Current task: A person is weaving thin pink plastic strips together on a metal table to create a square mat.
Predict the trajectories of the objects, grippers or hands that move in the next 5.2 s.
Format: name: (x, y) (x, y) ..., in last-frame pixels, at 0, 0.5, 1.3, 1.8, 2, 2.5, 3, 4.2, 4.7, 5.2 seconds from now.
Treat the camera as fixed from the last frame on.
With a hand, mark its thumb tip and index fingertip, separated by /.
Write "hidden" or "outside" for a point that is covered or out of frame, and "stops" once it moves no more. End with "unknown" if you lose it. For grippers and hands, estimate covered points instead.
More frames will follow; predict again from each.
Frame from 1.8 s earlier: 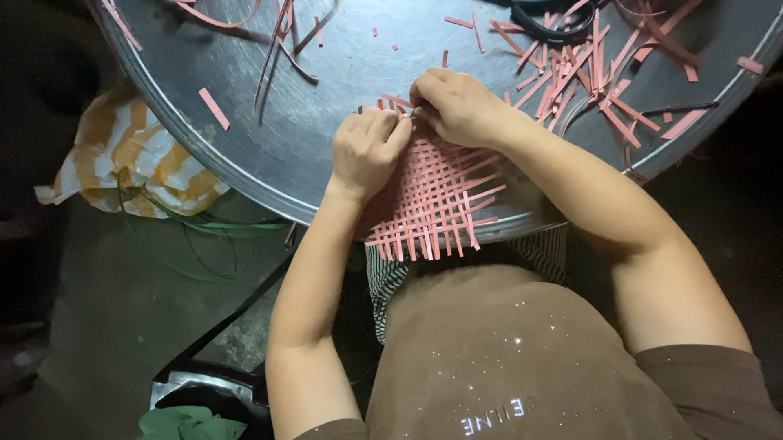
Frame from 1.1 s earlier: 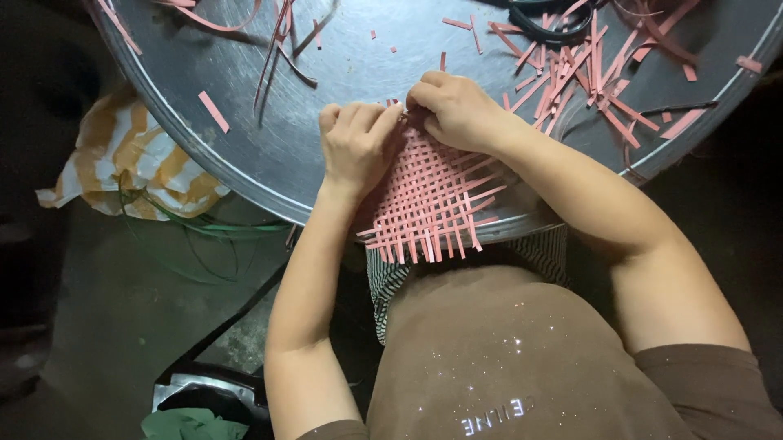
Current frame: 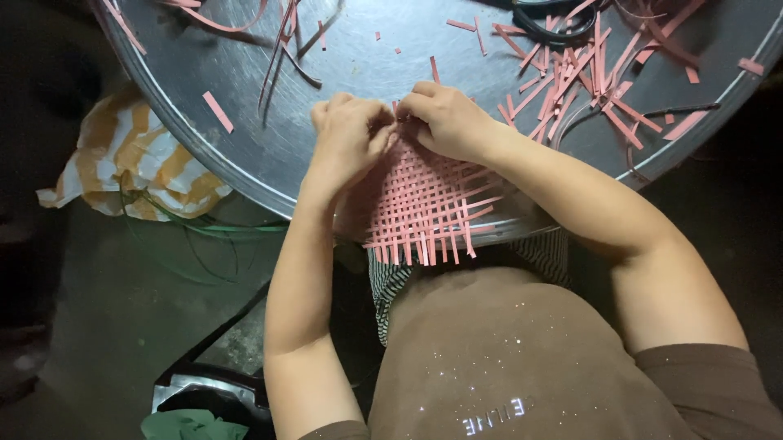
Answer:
left hand: (391, 132)/(391, 125) (392, 85)/(395, 91) (393, 102)/(396, 96) (399, 97)/(396, 101) (398, 102)/(397, 101) (394, 105)/(391, 100) (389, 121)/(386, 119) (374, 121)/(354, 127) (383, 103)/(378, 129) (391, 104)/(376, 111)

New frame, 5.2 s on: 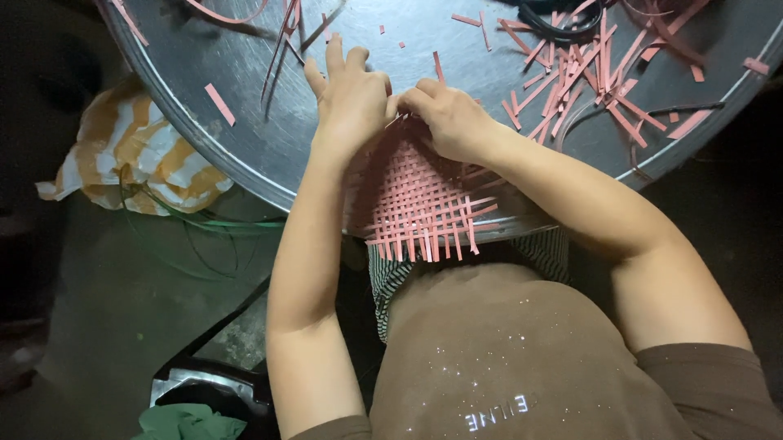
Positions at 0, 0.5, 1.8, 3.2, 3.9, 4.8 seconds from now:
left hand: (397, 100)/(381, 107) (388, 103)/(387, 103) (393, 120)/(394, 124) (377, 114)/(378, 114) (392, 107)/(389, 103) (381, 122)/(371, 115)
right hand: (431, 120)/(400, 107) (429, 123)/(405, 107) (412, 119)/(408, 105) (409, 130)/(394, 117) (424, 125)/(403, 118) (397, 123)/(399, 116)

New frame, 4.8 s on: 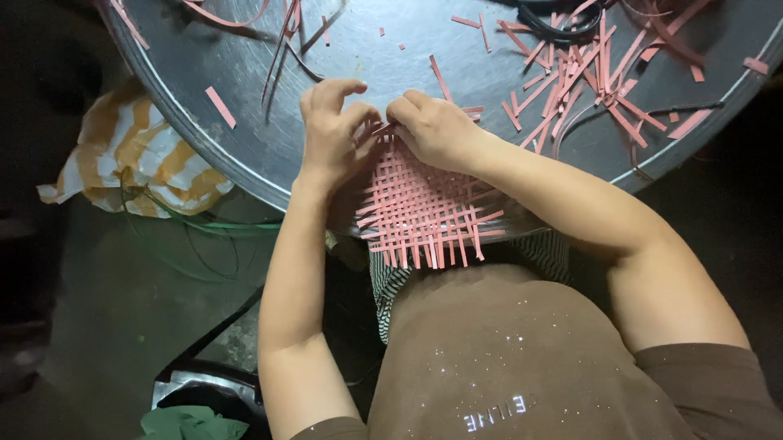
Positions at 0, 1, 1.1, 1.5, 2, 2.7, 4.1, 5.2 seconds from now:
left hand: (381, 123)/(370, 117) (363, 120)/(345, 122) (368, 123)/(348, 130) (369, 126)/(355, 134) (369, 122)/(359, 133) (364, 121)/(368, 113) (377, 134)/(377, 135) (362, 120)/(354, 130)
right hand: (396, 124)/(398, 117) (401, 129)/(388, 114) stops

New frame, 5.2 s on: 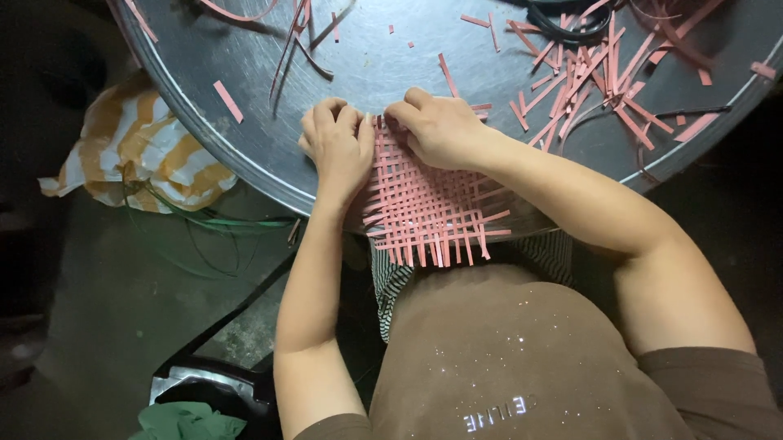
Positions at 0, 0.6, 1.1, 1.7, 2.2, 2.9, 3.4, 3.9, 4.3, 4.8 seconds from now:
pink woven mat: (428, 189) (428, 189) (435, 192) (437, 190) (437, 190) (438, 190) (442, 189) stops
left hand: (370, 117)/(361, 127) (369, 125)/(351, 120) (382, 129)/(360, 125) (424, 143)/(407, 109) (433, 143)/(404, 117) (432, 140)/(401, 141) (428, 149)/(406, 133) (451, 151)/(427, 119) stops
right hand: (411, 134)/(394, 113) (407, 128)/(392, 105) (422, 139)/(416, 110) (441, 155)/(458, 115) (449, 156)/(455, 114) (447, 157)/(455, 119) (498, 112)/(504, 99) (471, 131)/(484, 106) (488, 118)/(489, 108) (483, 116)/(484, 109)

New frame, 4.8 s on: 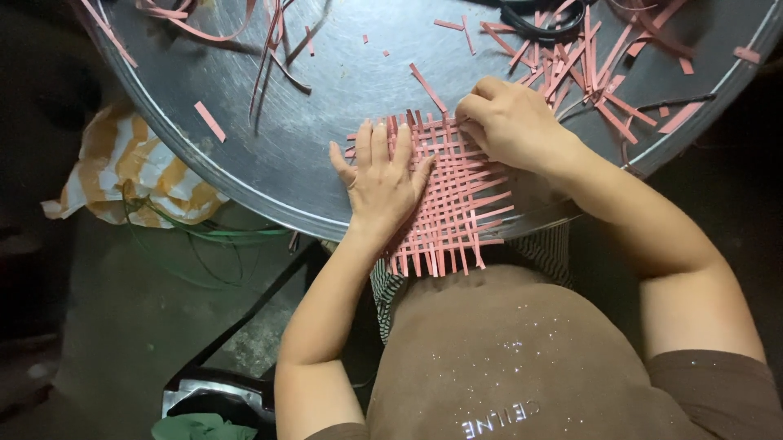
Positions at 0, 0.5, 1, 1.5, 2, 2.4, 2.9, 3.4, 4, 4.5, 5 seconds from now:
right hand: (461, 121)/(463, 114) (465, 123)/(464, 114) (461, 121)/(468, 114) (470, 114)/(464, 117) (470, 108)/(462, 104) (475, 108)/(465, 111) (452, 131)/(465, 120) (452, 133)/(463, 119) (452, 128)/(462, 116) (448, 132)/(461, 113) (437, 144)/(443, 123)

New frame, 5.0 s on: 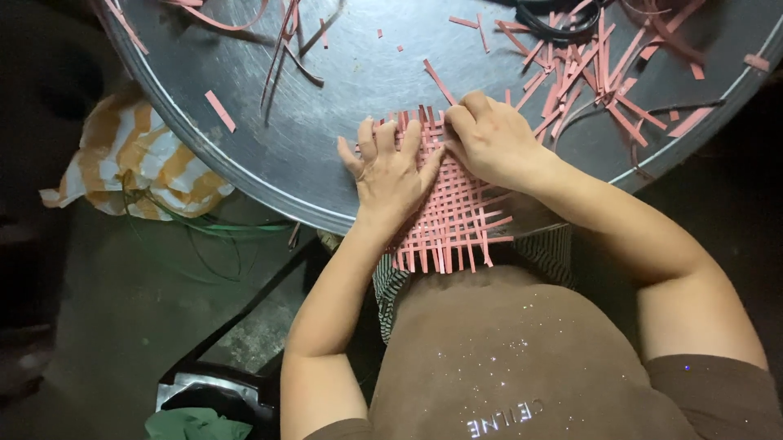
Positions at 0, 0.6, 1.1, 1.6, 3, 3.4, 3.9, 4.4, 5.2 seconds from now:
pink woven mat: (434, 191) (434, 191) (436, 191) (436, 191) (432, 187) (432, 187) (432, 187) (432, 186) (419, 168)
left hand: (440, 151)/(413, 129) (437, 153)/(413, 130) (355, 161)/(349, 156) (364, 179)/(356, 181) (449, 147)/(425, 118) (450, 147)/(426, 117) (444, 146)/(412, 123) (440, 145)/(419, 122) (415, 124)/(395, 110)
right hand: (448, 141)/(454, 120) (448, 141)/(452, 120) (513, 107)/(517, 101) (543, 108)/(543, 109) (469, 110)/(487, 113) (475, 108)/(487, 117) (468, 106)/(487, 95) (444, 119)/(442, 108) (590, 38)/(592, 35)

